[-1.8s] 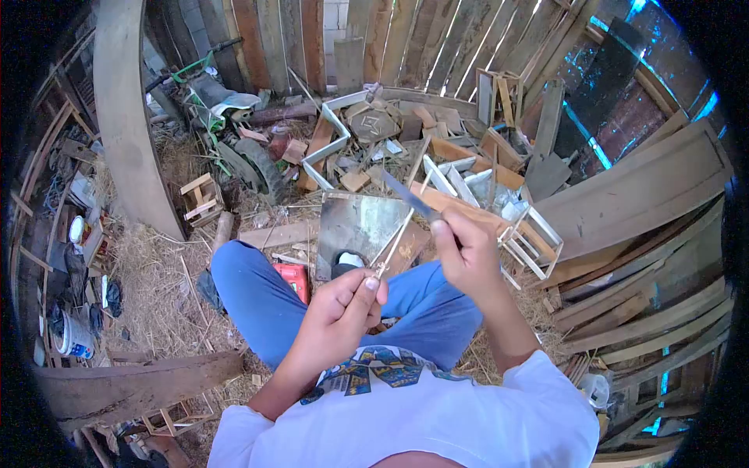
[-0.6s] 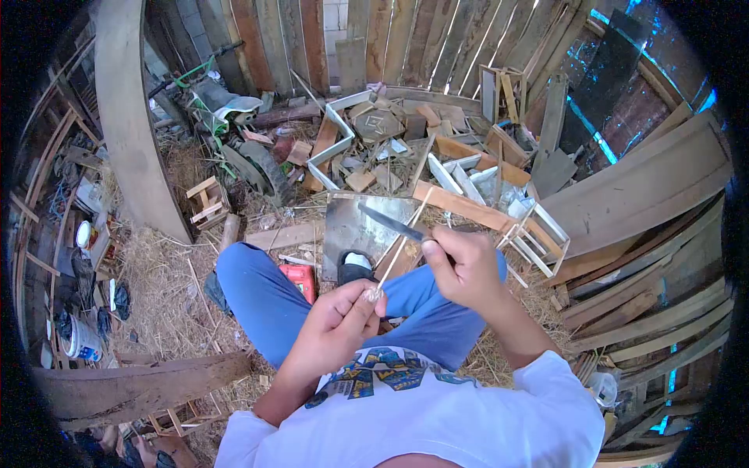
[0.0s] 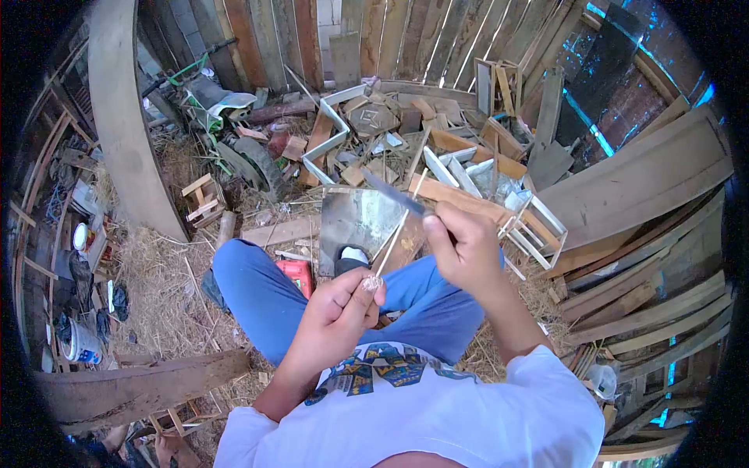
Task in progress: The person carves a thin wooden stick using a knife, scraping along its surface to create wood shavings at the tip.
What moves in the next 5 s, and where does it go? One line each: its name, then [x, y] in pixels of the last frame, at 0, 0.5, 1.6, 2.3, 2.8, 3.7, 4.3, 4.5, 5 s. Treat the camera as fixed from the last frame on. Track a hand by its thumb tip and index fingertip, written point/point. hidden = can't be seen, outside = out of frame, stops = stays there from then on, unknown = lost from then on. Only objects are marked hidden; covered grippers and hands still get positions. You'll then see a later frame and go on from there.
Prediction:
knife with dark handle: [410, 205] [406, 210] [378, 264] [400, 213] [402, 213] [377, 264] [400, 221] [385, 260] [387, 231]
thin wooden stick: [399, 229] [399, 229] [397, 221] [390, 223] [392, 222] [394, 211] [391, 223] [390, 221] [396, 228]
left hand: [375, 282]/[381, 303] [373, 284]/[380, 302] [368, 281]/[375, 296] [364, 287]/[371, 289] [360, 286]/[364, 286] [357, 284]/[360, 286] [364, 283]/[376, 305] [362, 280]/[374, 302] [361, 282]/[370, 304]
right hand: [410, 238]/[425, 247] [417, 241]/[433, 251] [401, 260]/[419, 266] [414, 237]/[429, 245] [409, 250]/[421, 256] [401, 261]/[420, 274] [416, 240]/[431, 250] [402, 265]/[421, 271] [402, 248]/[415, 256]

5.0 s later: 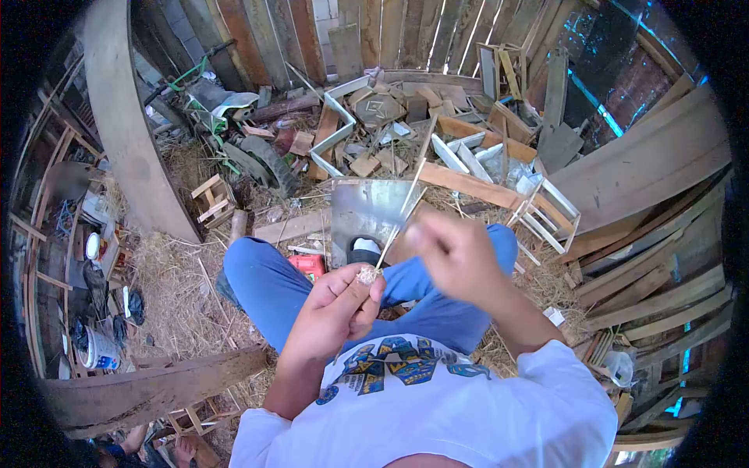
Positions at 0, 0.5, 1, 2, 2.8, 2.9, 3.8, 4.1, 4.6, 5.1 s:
knife with dark handle: [392, 219] [419, 169] [429, 188] [399, 208] [368, 252] [393, 213] [363, 254] [374, 254] [389, 221] [397, 218]
thin wooden stick: [400, 215] [412, 222] [406, 201] [394, 201] [396, 200] [396, 204] [397, 199] [394, 198] stops
left hand: [367, 272]/[377, 295] [382, 276]/[393, 290] [369, 277]/[376, 282] [358, 275]/[363, 279] [356, 277]/[359, 275] [358, 277]/[361, 274] [353, 274]/[356, 277] [358, 271]/[359, 276] [359, 274]/[364, 278] [354, 280]/[356, 273]
right hand: [408, 235]/[422, 243] [419, 199]/[421, 205] [441, 210]/[453, 224] [406, 243]/[427, 255] [398, 254]/[418, 263] [399, 247]/[419, 257] [388, 263]/[407, 274] [392, 253]/[411, 263] [402, 239]/[421, 251] [411, 233]/[419, 241]

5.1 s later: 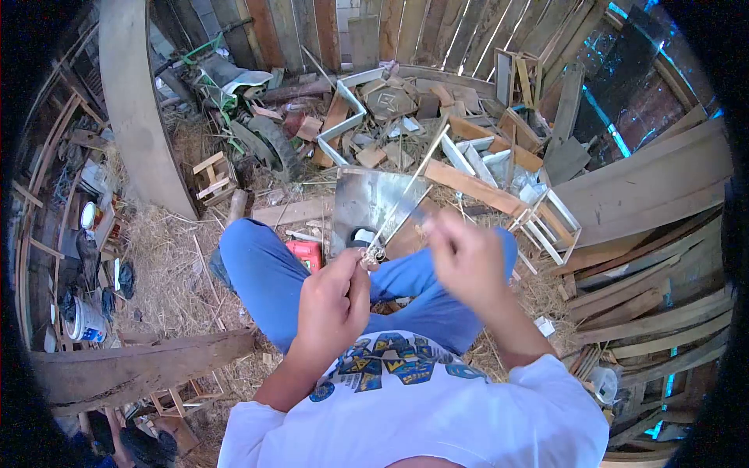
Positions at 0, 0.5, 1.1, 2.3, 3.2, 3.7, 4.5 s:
knife with dark handle: [412, 211] [411, 210] [403, 203] [391, 232] [406, 206] [404, 211] [429, 174]
thin wooden stick: [407, 191] [410, 193] [407, 192] [412, 193] [411, 191] [415, 192] [420, 199]
right hand: [426, 227]/[432, 236] [421, 227]/[437, 239] [417, 228]/[431, 242] [407, 239]/[424, 252] [425, 222]/[440, 236] [417, 232]/[434, 244] [441, 203]/[457, 219]

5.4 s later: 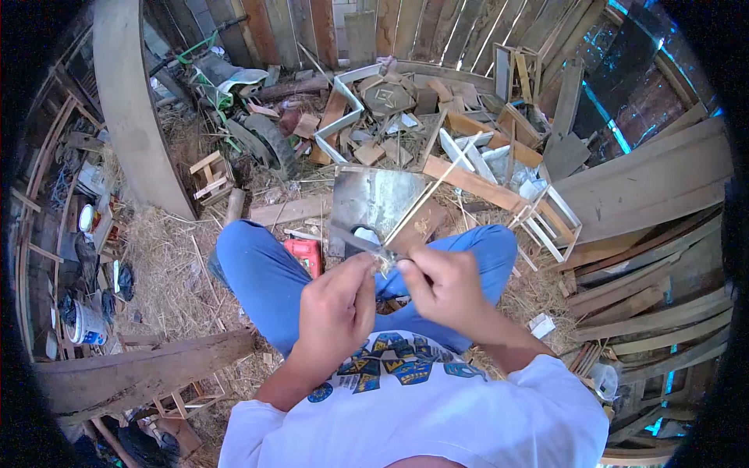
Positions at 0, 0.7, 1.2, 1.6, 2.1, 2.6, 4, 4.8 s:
knife with dark handle: [377, 250] [404, 238] [448, 164] [404, 237] [426, 205] [433, 174] [420, 216] [398, 229]
thin wooden stick: [426, 197] [410, 201] [424, 201] [424, 209] [419, 198] [410, 208] [413, 201] [408, 200]
left hand: [368, 274]/[372, 258] [363, 279]/[367, 269] [362, 281]/[368, 268] [361, 279]/[367, 270] [365, 281]/[372, 267] [370, 285]/[376, 276] [376, 278]/[389, 295] [376, 276]/[386, 291]
right hand: [402, 263]/[417, 274] [417, 243]/[433, 254] [451, 208]/[462, 218] [437, 233]/[439, 231] [435, 218]/[446, 230] [443, 202]/[460, 217] [436, 223]/[452, 238] [420, 241]/[434, 249]

